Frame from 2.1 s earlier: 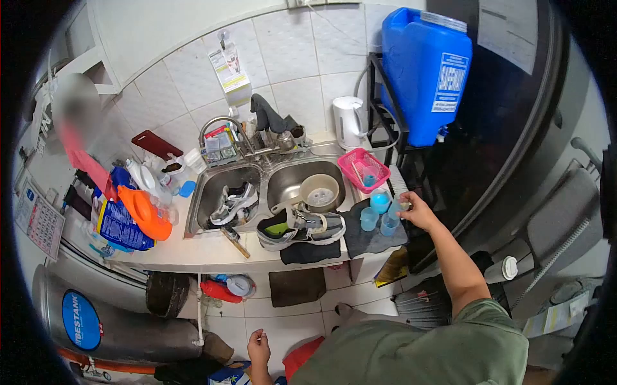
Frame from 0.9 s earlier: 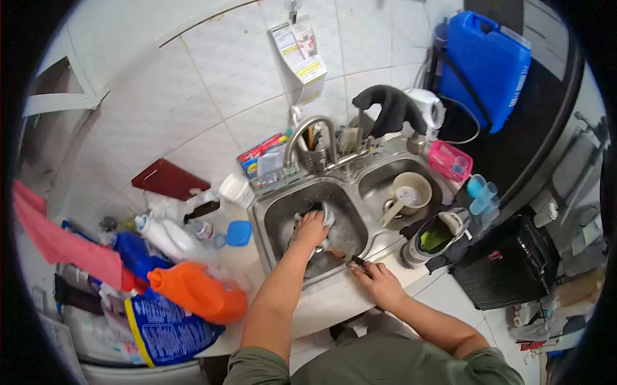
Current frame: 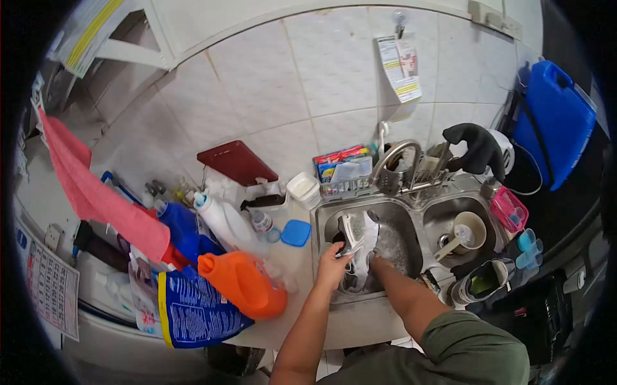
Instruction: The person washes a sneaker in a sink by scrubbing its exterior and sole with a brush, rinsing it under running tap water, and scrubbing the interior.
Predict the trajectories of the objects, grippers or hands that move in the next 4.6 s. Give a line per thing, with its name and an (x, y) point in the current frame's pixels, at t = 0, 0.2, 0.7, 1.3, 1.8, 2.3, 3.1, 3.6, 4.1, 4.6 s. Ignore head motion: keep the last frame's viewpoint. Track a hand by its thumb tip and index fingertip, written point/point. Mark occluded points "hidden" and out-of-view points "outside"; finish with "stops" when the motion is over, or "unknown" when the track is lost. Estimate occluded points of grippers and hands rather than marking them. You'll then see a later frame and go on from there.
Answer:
grey and white sneaker: (358, 248) (347, 239) (350, 241) (369, 237) (362, 248) (354, 259) (358, 290) (355, 289) (354, 292) (349, 296)
wooden brush with dark bristles: (431, 283) (431, 283) (431, 283) (431, 283) (431, 283) (428, 284) (392, 271) (391, 266) (400, 261) (393, 262)
orange-handled brush with white bristles: hidden hidden (395, 229) (392, 255) (422, 263) stops
left hand: (352, 255)/(343, 244) (347, 255)/(339, 237) (328, 230)/(343, 227) (358, 240)/(373, 235) (354, 242)/(363, 242) (369, 278)/(371, 270) (341, 275)/(367, 282) (340, 274)/(363, 280) (356, 304)/(360, 297) (348, 308)/(347, 308)
right hand: (374, 271)/(375, 265) (376, 270)/(376, 263) (391, 237)/(401, 226) (380, 265)/(379, 248) (408, 272)/(413, 254) (434, 309)/(442, 290) (400, 285)/(399, 271) (398, 280)/(398, 269) (403, 282)/(400, 274) (403, 274)/(404, 256)

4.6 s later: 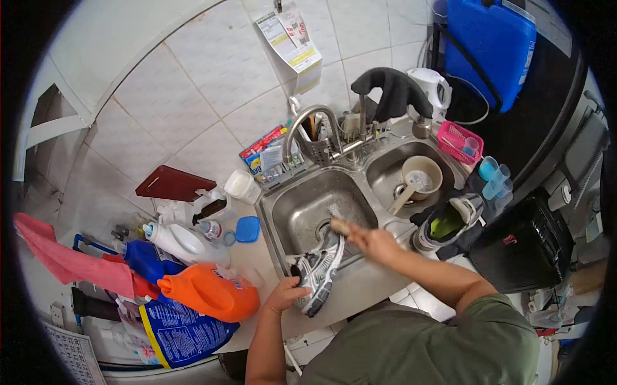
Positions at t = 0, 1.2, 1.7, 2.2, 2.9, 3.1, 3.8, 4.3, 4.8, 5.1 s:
grey and white sneaker: (318, 273) (315, 272) (317, 269) (321, 265) (323, 249) (328, 255) (321, 241) (323, 242) (313, 239) (320, 238)
wooden brush with dark bristles: (345, 229) (334, 244) (331, 260) (335, 268) (350, 257) (344, 231) (342, 239) (321, 234) (334, 240) (336, 236)
left hand: (308, 288)/(309, 288) (301, 269)/(312, 259) (301, 271)/(310, 262) (309, 259)/(312, 257) (321, 235)/(321, 231) (329, 237)/(324, 233) (306, 227)/(314, 218) (304, 233)/(314, 221) (293, 231)/(302, 219) (307, 230)/(321, 219)
right hand: (353, 239)/(349, 221) (342, 257)/(336, 238) (343, 270)/(335, 254) (352, 274)/(342, 259) (359, 266)/(355, 245) (354, 247)/(352, 225) (350, 256)/(348, 235) (334, 252)/(329, 232) (343, 259)/(341, 237) (341, 256)/(344, 230)

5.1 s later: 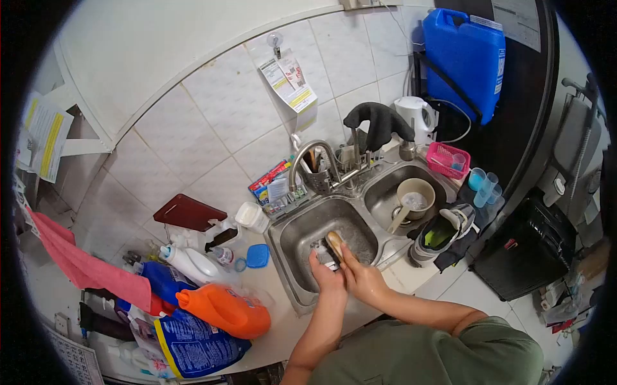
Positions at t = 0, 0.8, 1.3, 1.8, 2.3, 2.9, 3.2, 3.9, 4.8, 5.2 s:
grey and white sneaker: (325, 256) (333, 258) (326, 250) (318, 241) (320, 269) (322, 297) (317, 295) (313, 294) (317, 297) (319, 298)
wooden brush with dark bristles: (337, 245) (343, 245) (343, 265) (371, 234) (363, 246) (349, 259) (332, 270) (320, 273) (337, 255) (338, 252)
left hand: (313, 249)/(325, 239) (321, 248)/(330, 240) (307, 246)/(318, 236) (323, 247)/(322, 236) (314, 269)/(318, 259) (332, 295)/(338, 293) (325, 293)/(330, 288) (320, 294)/(327, 290) (324, 293)/(331, 289) (330, 295)/(336, 291)
right hand: (343, 266)/(345, 244) (354, 266)/(351, 243) (361, 278)/(350, 262) (373, 251)/(378, 235) (356, 264)/(365, 258) (354, 270)/(352, 262) (343, 278)/(340, 267) (332, 276)/(335, 272) (340, 261)/(340, 254) (343, 261)/(342, 251)

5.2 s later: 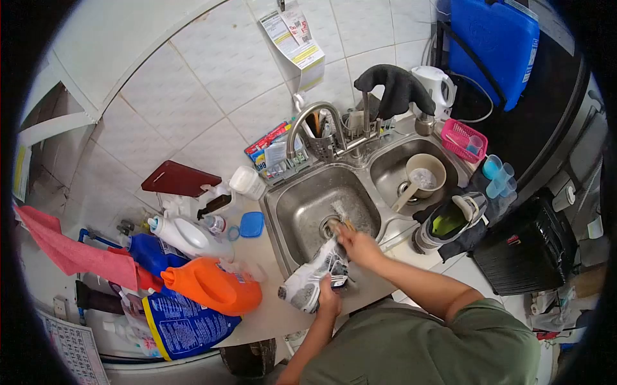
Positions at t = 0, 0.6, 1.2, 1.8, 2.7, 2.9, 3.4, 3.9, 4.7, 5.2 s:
grey and white sneaker: (313, 277) (313, 279) (305, 274) (308, 270) (310, 264) (314, 262) (320, 251) (317, 260) (318, 257) (316, 264)
wooden brush with dark bristles: (337, 229) (325, 242) (319, 259) (347, 223) (325, 238) (316, 248) (306, 261) (325, 236) (341, 219) (333, 224)
left hand: (324, 275)/(332, 271) (330, 273)/(334, 269) (311, 276)/(319, 271) (306, 279)/(313, 272) (287, 252)/(301, 248) (293, 256)/(301, 247) (292, 257)/(303, 245) (293, 252)/(308, 245) (285, 257)/(310, 244) (280, 250)/(306, 242)
right hand: (342, 239)/(341, 227) (332, 252)/(325, 241) (339, 262)/(327, 248) (349, 236)/(347, 222) (331, 251)/(329, 235) (321, 264)/(318, 246) (318, 275)/(311, 256) (334, 247)/(330, 230) (346, 237)/(341, 218) (341, 238)/(340, 218)

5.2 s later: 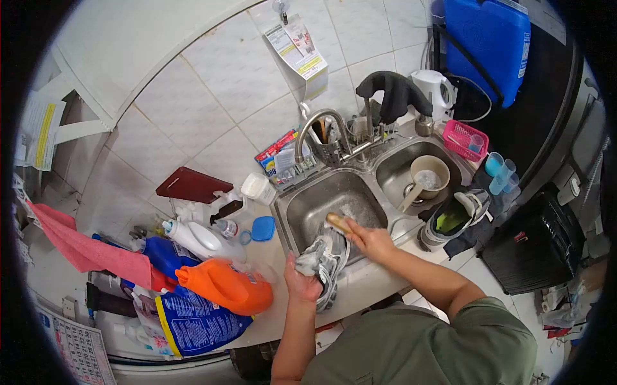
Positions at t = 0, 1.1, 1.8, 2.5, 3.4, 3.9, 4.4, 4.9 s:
wooden brush with dark bristles: (340, 224) (343, 237) (336, 265) (335, 263) (356, 209) (337, 230) (329, 242) (347, 221)
left hand: (290, 250)/(315, 241) (324, 260)/(326, 255) (321, 257)/(331, 255) (318, 259)/(322, 252) (314, 254)/(330, 252) (308, 252)/(320, 243) (320, 257)/(330, 247) (318, 265)/(330, 255)
right hand: (349, 237)/(348, 218) (352, 246)/(352, 229) (335, 248)/(345, 249) (341, 237)/(352, 244) (362, 202)/(363, 208) (334, 245)/(335, 236) (335, 251)/(331, 237) (350, 228)/(352, 216)

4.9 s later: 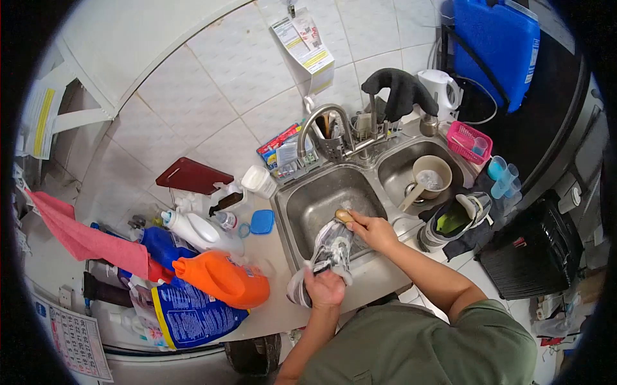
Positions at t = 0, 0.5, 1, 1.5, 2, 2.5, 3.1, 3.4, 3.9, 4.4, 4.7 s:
wooden brush with dark bristles: (347, 218) (332, 250) (331, 254) (335, 252) (332, 257) (333, 246) (344, 219) (330, 249) (319, 257) (320, 255) (315, 267)
left hand: (316, 261)/(328, 251) (333, 271)/(337, 270) (335, 279)/(339, 280) (332, 280)/(338, 277) (337, 279)/(341, 281) (340, 279)/(341, 285) (306, 261)/(317, 249) (310, 253)/(323, 245) (308, 253)/(318, 245) (299, 255)/(313, 247) (299, 256)/(312, 247)
right hand: (350, 225)/(352, 213) (340, 256)/(339, 251) (339, 261)/(342, 262) (341, 259)/(343, 256) (339, 264)/(339, 261) (338, 255)/(341, 255) (347, 229)/(347, 226) (334, 259)/(331, 250) (326, 264)/(320, 254) (328, 264)/(329, 261) (326, 275)/(326, 268)

